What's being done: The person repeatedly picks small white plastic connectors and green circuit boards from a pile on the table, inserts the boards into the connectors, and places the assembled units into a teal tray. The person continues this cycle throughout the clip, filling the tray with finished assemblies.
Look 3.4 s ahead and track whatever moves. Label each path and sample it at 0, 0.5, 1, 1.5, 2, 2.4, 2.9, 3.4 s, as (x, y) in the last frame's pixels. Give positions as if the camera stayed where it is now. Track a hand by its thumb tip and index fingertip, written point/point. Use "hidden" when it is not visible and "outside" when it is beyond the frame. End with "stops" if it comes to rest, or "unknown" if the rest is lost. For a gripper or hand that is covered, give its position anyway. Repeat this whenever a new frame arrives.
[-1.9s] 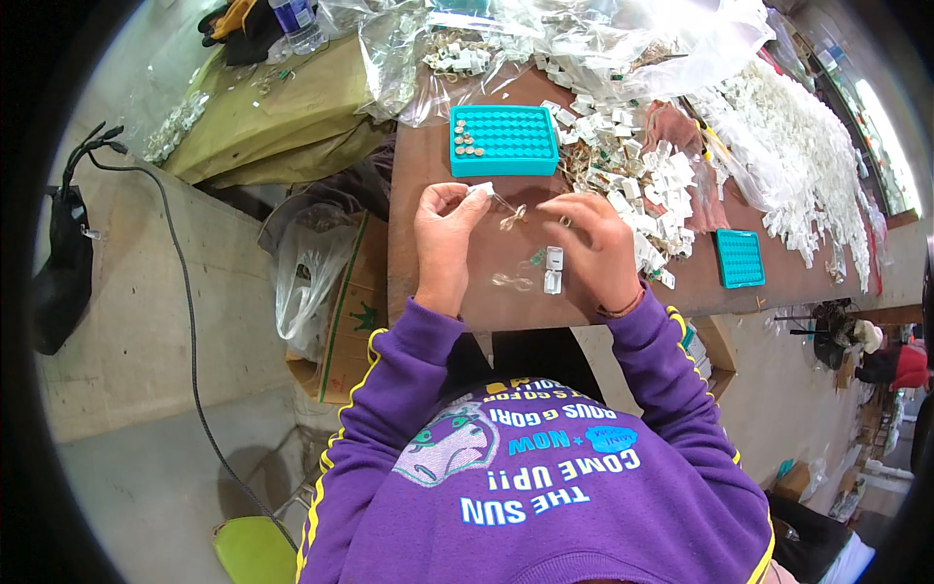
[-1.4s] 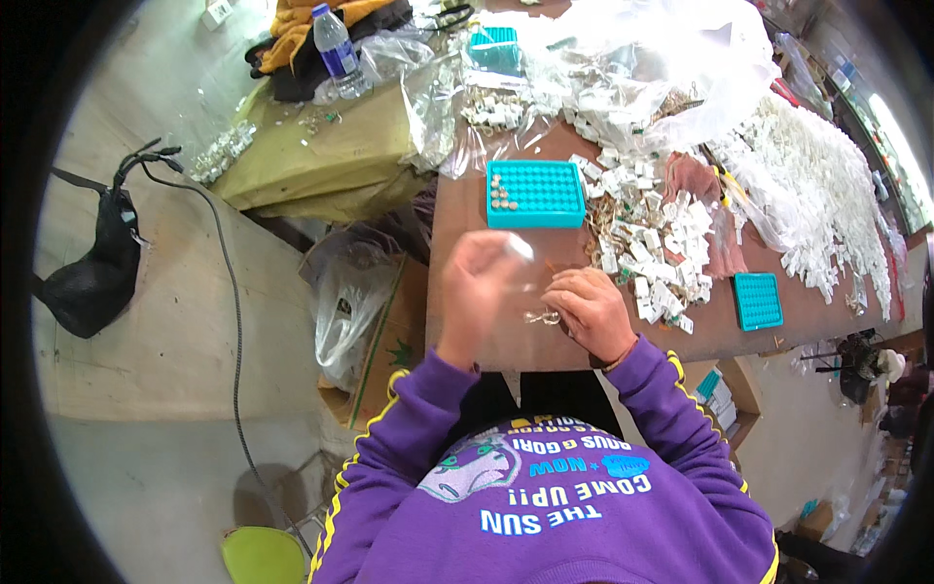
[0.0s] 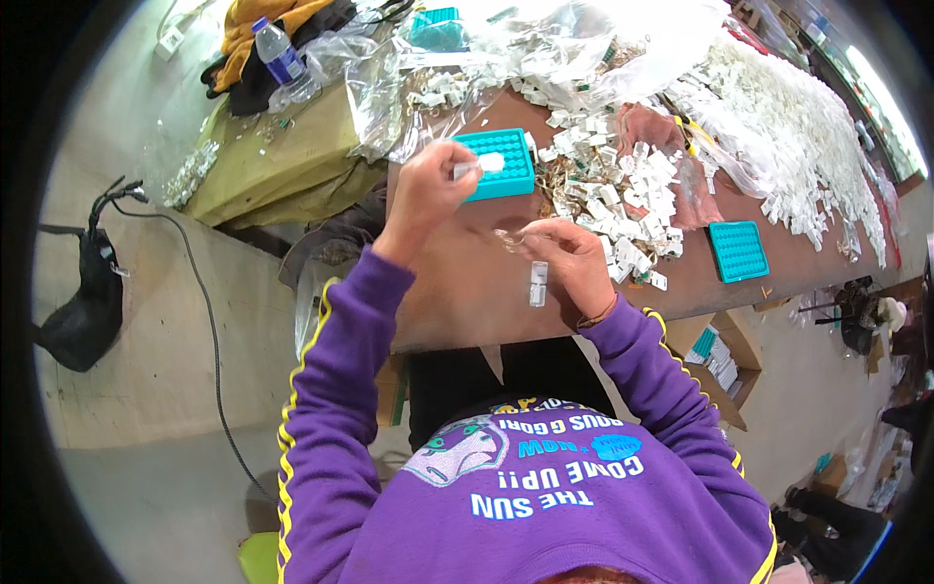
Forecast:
white hinged plastic casing: (486, 164) (448, 252) (469, 259) (476, 268) (462, 250) (472, 239) (489, 255) (468, 241)
green circuit board with LED wire: (518, 238) (519, 239) (502, 236) (503, 233) (497, 238) (483, 253) (492, 275) (482, 259)
left hand: (474, 170)/(466, 163) (428, 240)/(440, 242) (496, 256)/(494, 259) (499, 268)/(501, 271) (465, 256)/(478, 238) (476, 259)/(468, 252) (489, 277)/(481, 268) (476, 258)/(464, 254)
right hand: (530, 242)/(522, 232) (513, 255)/(506, 227) (512, 245)/(502, 224) (507, 235)/(495, 222) (507, 240)/(498, 236) (494, 252)/(489, 252) (500, 276)/(499, 262) (498, 261)/(498, 265)

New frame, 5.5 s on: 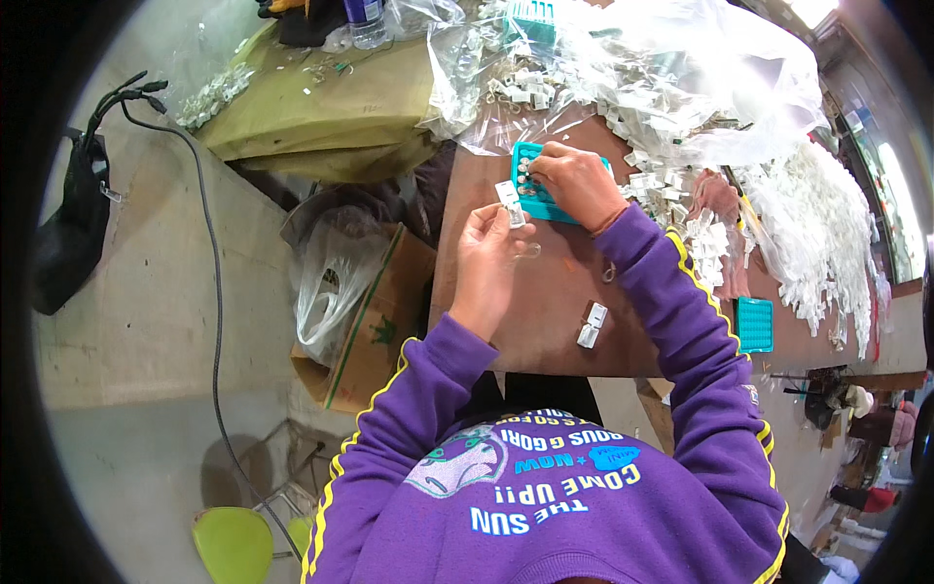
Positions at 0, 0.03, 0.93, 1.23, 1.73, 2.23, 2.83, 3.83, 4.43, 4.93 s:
white hinged plastic casing: (511, 204) (511, 205) (524, 208) (530, 212) (526, 209) (520, 207) (523, 211) stops
left hand: (499, 208)/(504, 208) (499, 208)/(504, 208) (517, 217)/(521, 213) (515, 216)/(522, 212) (509, 214)/(514, 213) (505, 211)/(513, 208) (510, 216)/(516, 210) (515, 215)/(521, 214) stops
right hand: (541, 176)/(533, 171) (540, 176)/(534, 172) (542, 243)/(543, 223) (553, 221)/(547, 205) (541, 234)/(529, 224) (527, 159)/(526, 151) (543, 216)/(544, 207) (553, 243)/(545, 228) (552, 217)/(549, 215) (546, 214)/(544, 209)

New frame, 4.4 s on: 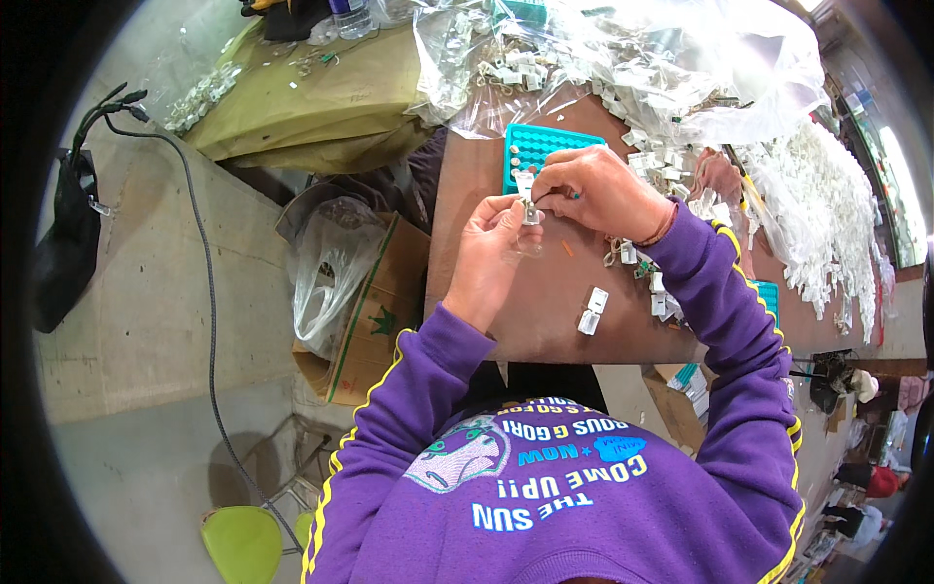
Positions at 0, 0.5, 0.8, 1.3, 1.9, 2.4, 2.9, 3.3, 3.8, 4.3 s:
white hinged plastic casing: (527, 199) (525, 198) (527, 198) (525, 199) (553, 224) (554, 246) (545, 231) (530, 229) (533, 230) (540, 232)
left hand: (514, 203)/(520, 200) (511, 201)/(517, 201) (514, 203)/(519, 200) (511, 203)/(517, 202) (531, 224)/(546, 215) (533, 231)/(560, 226) (526, 230)/(538, 221) (511, 226)/(519, 214) (519, 229)/(524, 214) (523, 227)/(531, 215)
right hand: (547, 200)/(544, 198) (541, 197)/(538, 192) (544, 195)/(537, 183) (543, 211)/(530, 193) (555, 212)/(549, 203) (563, 260)/(559, 236) (581, 243)/(580, 221) (730, 195)/(721, 184) (624, 143)/(620, 140) (628, 158)/(629, 158)

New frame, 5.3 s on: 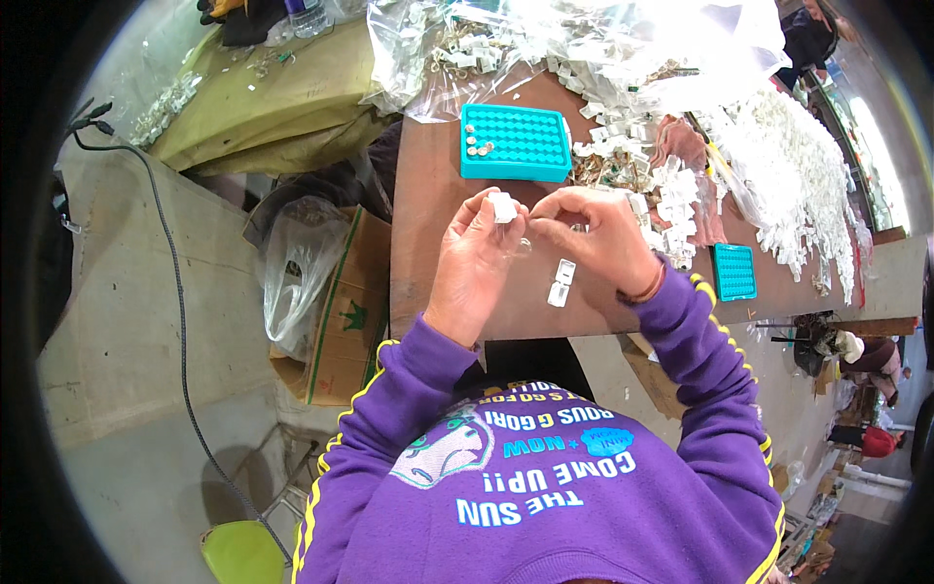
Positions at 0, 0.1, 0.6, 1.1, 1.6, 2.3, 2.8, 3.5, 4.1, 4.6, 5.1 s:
white hinged plastic casing: (502, 207) (504, 208) (516, 227) (520, 232) (519, 231) (518, 233) (516, 237) hidden hidden hidden hidden
white hinged plastic casing: hidden hidden hidden hidden hidden hidden hidden hidden (561, 117) (532, 197) (536, 226)
green circuit board with LED wire: hidden hidden hidden hidden hidden hidden hidden hidden (634, 145) (626, 133) (552, 227)
left hand: (480, 206)/(496, 195) (479, 208)/(496, 195) (500, 215)/(516, 207) (510, 220)/(525, 213) (507, 220)/(521, 215) (506, 224)/(517, 219) (507, 225)/(516, 221) (552, 138)/(563, 129) (554, 120)/(550, 115) (520, 190)/(519, 198) (529, 234)/(532, 217)
right hand: (539, 224)/(541, 216) (538, 226)/(542, 217) (536, 223)/(540, 212) (541, 238)/(543, 223) (533, 233)/(536, 219) (525, 251)/(531, 233) (528, 247)/(530, 227) (661, 234)/(664, 225) (641, 153)/(639, 139) (642, 135)/(628, 128) (555, 238)/(548, 232)

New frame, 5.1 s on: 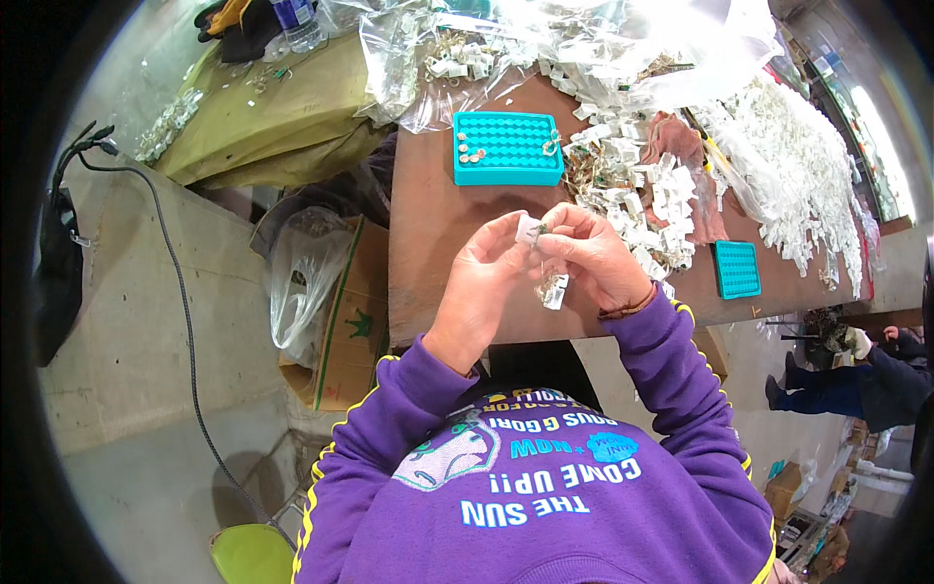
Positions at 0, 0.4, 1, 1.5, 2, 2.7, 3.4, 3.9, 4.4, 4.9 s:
white hinged plastic casing: (528, 231) (515, 233) (522, 239) (531, 258) (501, 238) (494, 239) (452, 182) (459, 178) (470, 182) (484, 187)
green circuit board with LED wire: (543, 231) (532, 236) (528, 258) (532, 279) (518, 261) (509, 262) hidden hidden hidden hidden
left hand: (521, 238)/(525, 221) (509, 249)/(513, 234) (518, 259)/(511, 246) (529, 287)/(520, 269) (512, 262)/(500, 254) (500, 257)/(486, 249) (446, 188)/(451, 183) (449, 187)/(455, 180) (461, 191)/(465, 184) (469, 196)/(472, 190)
right hand: (546, 242)/(539, 236) (542, 243)/(531, 239) (539, 263)/(534, 263) (545, 290)/(544, 282) (534, 254)/(534, 262) (519, 273)/(523, 274) (488, 151)/(488, 142) (472, 133)/(469, 127) (489, 185)/(486, 178) (495, 191)/(490, 182)

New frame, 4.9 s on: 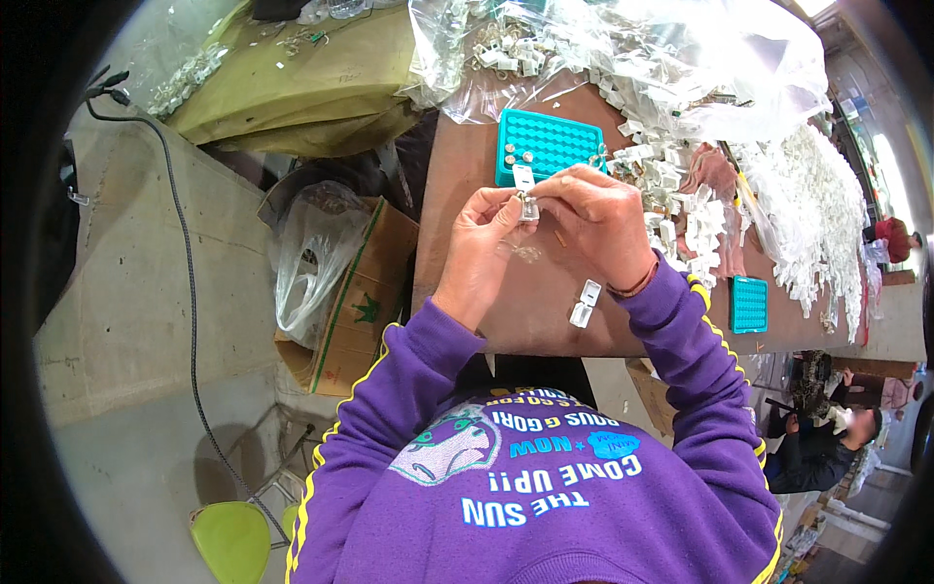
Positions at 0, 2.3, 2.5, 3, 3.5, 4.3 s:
white hinged plastic casing: (527, 193) (548, 213) (550, 220) (544, 230) (531, 229) (522, 229)
left hand: (510, 200)/(514, 193) (528, 210)/(538, 201) (529, 213)/(546, 203) (526, 218)/(551, 214) (510, 225)/(523, 209) (508, 228)/(514, 209)
right hand: (543, 201)/(540, 191) (549, 198)/(543, 190) (550, 205)/(552, 191) (551, 244)/(547, 220) (595, 234)/(601, 209) (604, 225)/(606, 216)

